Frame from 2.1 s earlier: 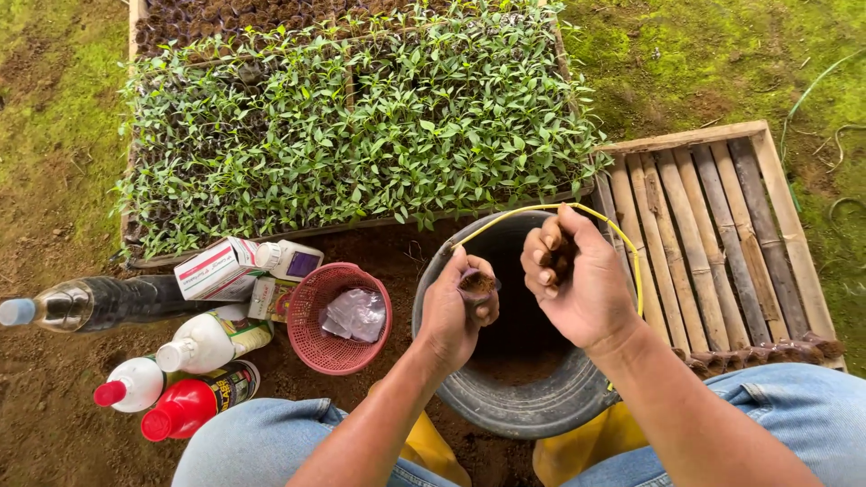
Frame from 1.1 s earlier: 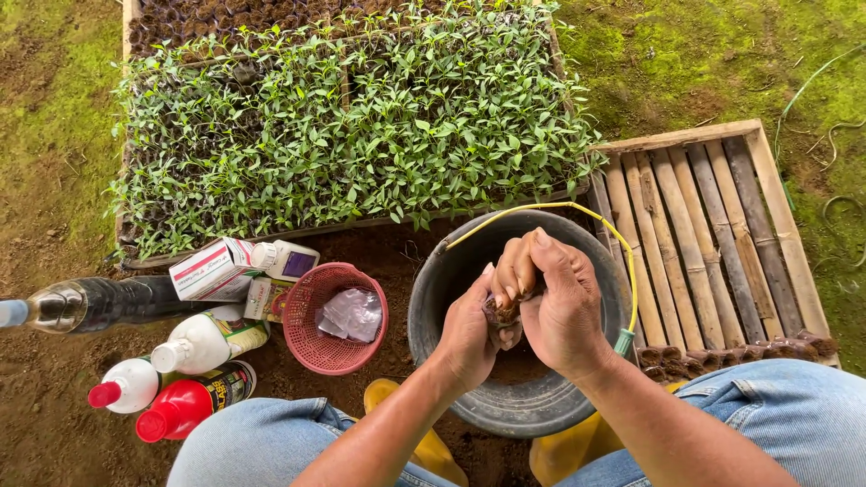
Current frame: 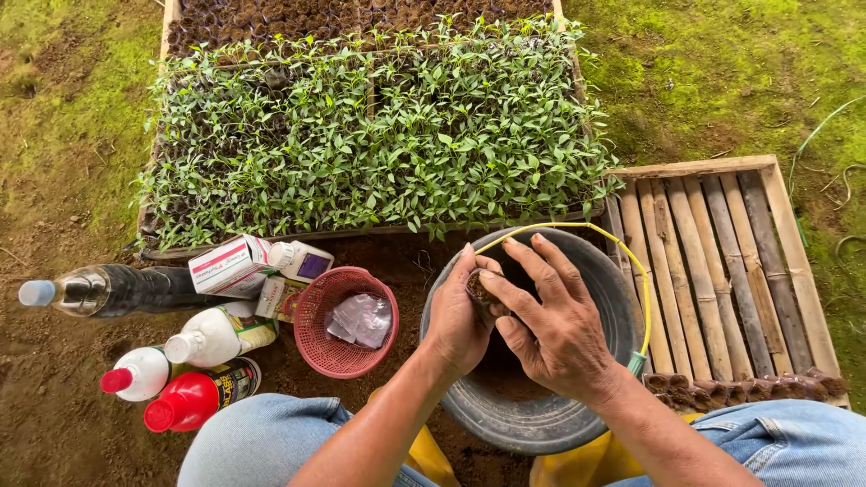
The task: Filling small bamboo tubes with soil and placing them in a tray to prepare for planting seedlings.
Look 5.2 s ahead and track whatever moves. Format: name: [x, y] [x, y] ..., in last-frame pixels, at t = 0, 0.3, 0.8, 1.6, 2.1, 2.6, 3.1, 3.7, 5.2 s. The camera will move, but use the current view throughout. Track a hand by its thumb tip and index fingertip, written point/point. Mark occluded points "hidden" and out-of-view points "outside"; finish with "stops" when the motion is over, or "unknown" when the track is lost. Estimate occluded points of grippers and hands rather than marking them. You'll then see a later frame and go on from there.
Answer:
small soil-filled plastic tube bag: [482, 287] [485, 287] [495, 295] [501, 303] [502, 303] [488, 293] [488, 292] [483, 291] [480, 290]
left hand: [469, 245]/[491, 273] [471, 244]/[495, 268] [487, 254]/[510, 282] [492, 257]/[517, 291] [493, 259]/[516, 291] [478, 254]/[502, 279] [479, 250]/[504, 280] [473, 247]/[500, 275] [466, 248]/[491, 272]
right hand: [502, 317]/[484, 276] [497, 312]/[489, 291] [512, 312]/[501, 312] [533, 290]/[511, 311] [542, 281]/[510, 302] [535, 287]/[481, 282] [543, 289]/[485, 292] [540, 288]/[481, 284] [553, 238]/[539, 268]

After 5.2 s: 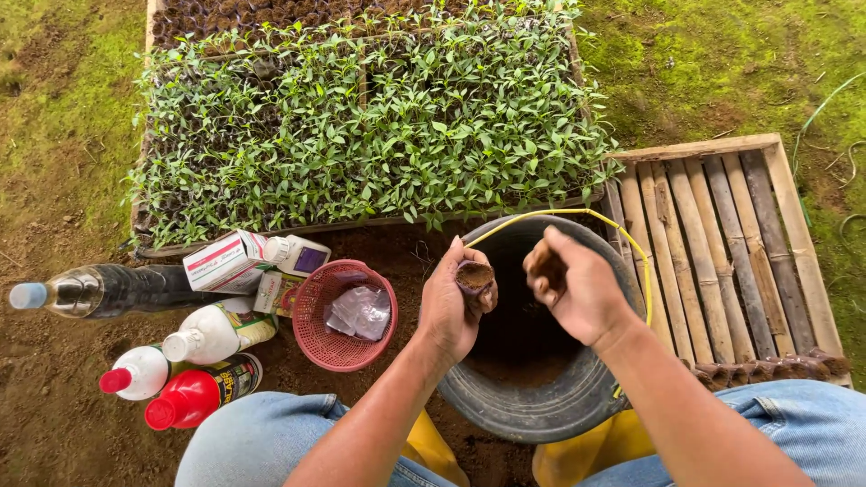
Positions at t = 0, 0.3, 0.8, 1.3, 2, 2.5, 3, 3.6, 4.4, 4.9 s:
small soil-filled plastic tube bag: [475, 281] [503, 304] [502, 301] [476, 284] [470, 281] [472, 280] [485, 280] [474, 275] [462, 277] [461, 277]
left hand: [459, 239]/[485, 262] [491, 261]/[512, 292] [498, 262]/[501, 291] [467, 239]/[491, 266] [461, 234]/[485, 267] [462, 236]/[484, 259] [467, 251]/[501, 243] [451, 251]/[488, 258] [426, 246]/[478, 262] [428, 246]/[479, 257]
right hand: [547, 227]/[534, 257] [561, 219]/[541, 255] [538, 265]/[491, 280] [485, 319]/[467, 265] [484, 312]/[468, 266] [474, 314]/[474, 253] [486, 301]/[491, 259] [484, 304]/[479, 253] [470, 312]/[447, 274] [479, 307]/[477, 256]

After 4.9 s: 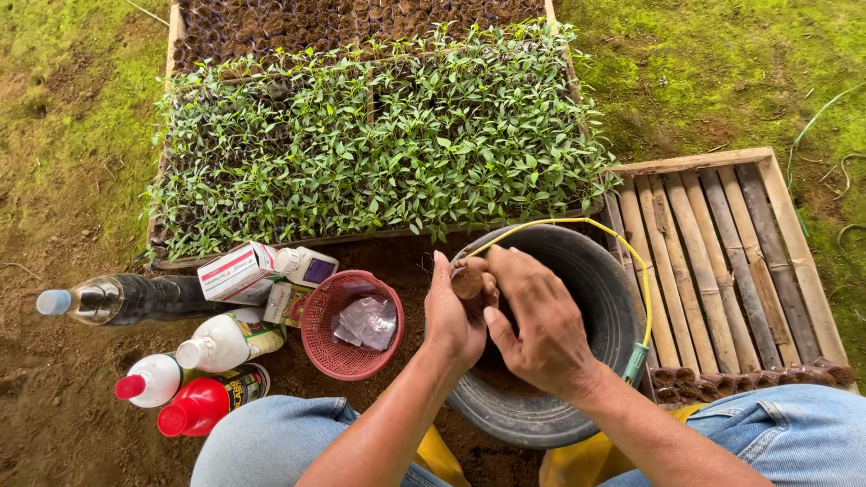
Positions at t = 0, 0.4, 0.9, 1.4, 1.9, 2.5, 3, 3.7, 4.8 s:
small soil-filled plastic tube bag: [468, 283] [493, 287] [504, 297] [580, 271] [833, 327] [705, 370] [698, 374] hidden hidden
left hand: [436, 252]/[485, 263] [452, 258]/[501, 250] [461, 263]/[520, 261] [477, 260]/[523, 265] [481, 285]/[496, 286] [477, 302]/[485, 304] [477, 309]/[484, 309] [490, 319]/[489, 312] [438, 310]/[432, 326]
right hand: [486, 308]/[483, 258] [483, 306]/[494, 268] [493, 309]/[509, 271] [579, 284]/[571, 256] [834, 343]/[824, 316] [721, 369]/[692, 358] [706, 370]/[685, 351] [722, 360]/[696, 337] [550, 345]/[513, 324]

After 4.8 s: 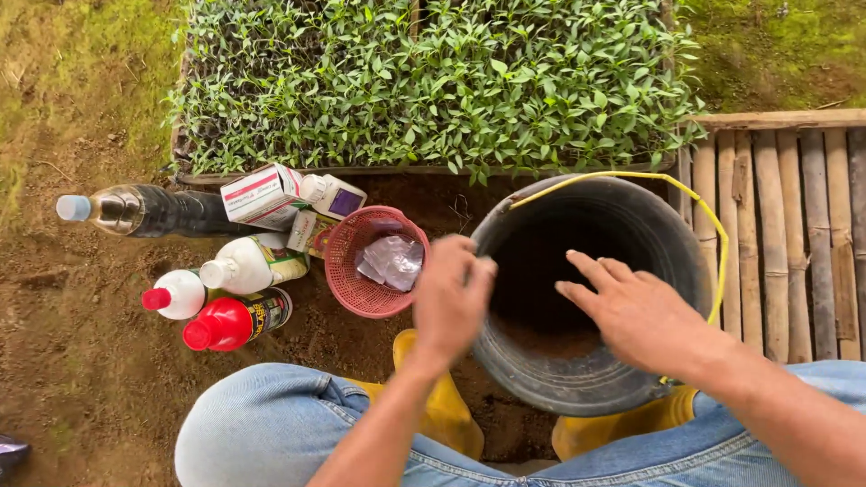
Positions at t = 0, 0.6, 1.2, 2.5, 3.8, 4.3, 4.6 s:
small clear plastic tube bag: hidden hidden hidden [412, 241] [596, 249] [582, 258] [580, 261]
left hand: [489, 261]/[479, 277] [390, 263]/[390, 264] [405, 218]/[412, 230] [407, 225]/[411, 226] [586, 237]/[591, 236] [584, 231]/[579, 243] [582, 224]/[579, 247]
right hand: [606, 321]/[567, 290] [569, 316]/[556, 283] [574, 317]/[556, 278] [581, 322]/[564, 281] [614, 241]/[597, 246] [601, 229]/[594, 261] [590, 239]/[583, 256]

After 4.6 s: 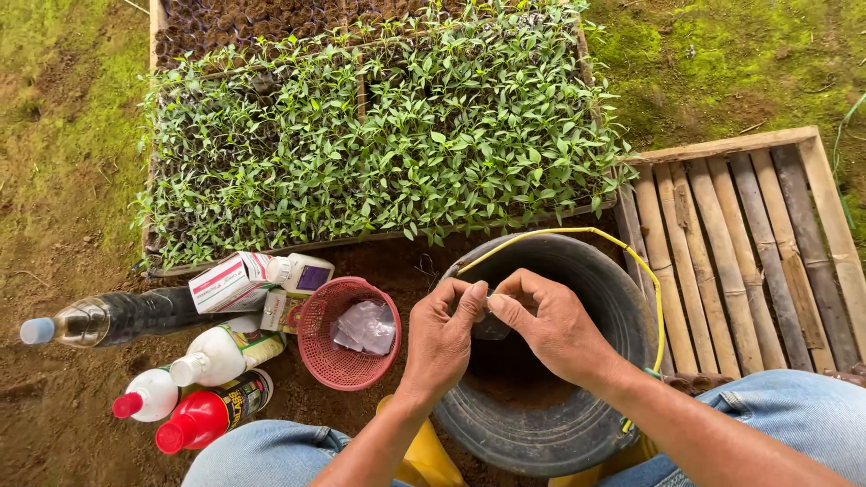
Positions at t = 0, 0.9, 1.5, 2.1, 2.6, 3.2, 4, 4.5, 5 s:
small clear plastic tube bag: [490, 317] [493, 318] [489, 319] [487, 311] [501, 314] [476, 302] [486, 299] [488, 289] [494, 282]
left hand: [484, 283]/[489, 302] [484, 290]/[494, 321] [485, 287]/[488, 310] [468, 281]/[477, 308] [482, 293]/[486, 308] [456, 281]/[470, 301] [476, 288]/[485, 303] [472, 284]/[490, 286] [465, 284]/[489, 267]
right hand: [494, 295]/[493, 311] [504, 288]/[508, 324] [499, 290]/[486, 300] [499, 292]/[493, 318] [491, 294]/[488, 323] [492, 301]/[494, 301] [503, 293]/[501, 297] [511, 283]/[507, 293] [525, 274]/[520, 279]

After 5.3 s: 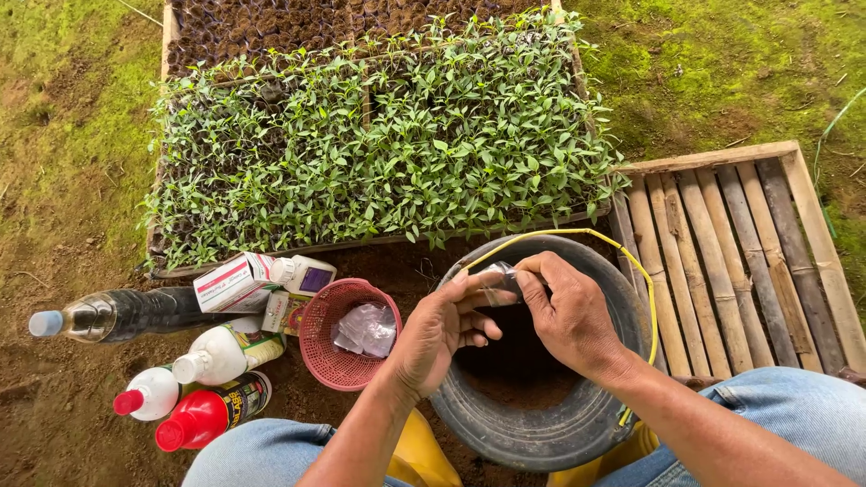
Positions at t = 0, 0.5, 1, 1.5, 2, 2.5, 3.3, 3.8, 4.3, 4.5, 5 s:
small clear plastic tube bag: [499, 280] [477, 255] [469, 257] [484, 254] [476, 271] [505, 305] [513, 314] [512, 311] [509, 312] [507, 311] [494, 299]
left hand: [468, 276]/[502, 272] [466, 273]/[472, 250] [467, 288]/[465, 254] [488, 286]/[485, 250] [489, 314]/[486, 277] [508, 339]/[507, 315] [523, 353]/[524, 328] [521, 349]/[523, 324] [515, 344]/[509, 322] [515, 342]/[508, 325] [501, 336]/[499, 306]
right hand: [524, 271]/[519, 277] [521, 315]/[517, 298] [477, 339]/[489, 338] [480, 376]/[486, 368] [505, 348]/[507, 365] [553, 253]/[538, 276] [549, 246]/[540, 298] [525, 261]/[502, 281] [546, 315]/[516, 320] [543, 313]/[511, 318] [501, 382]/[494, 380]

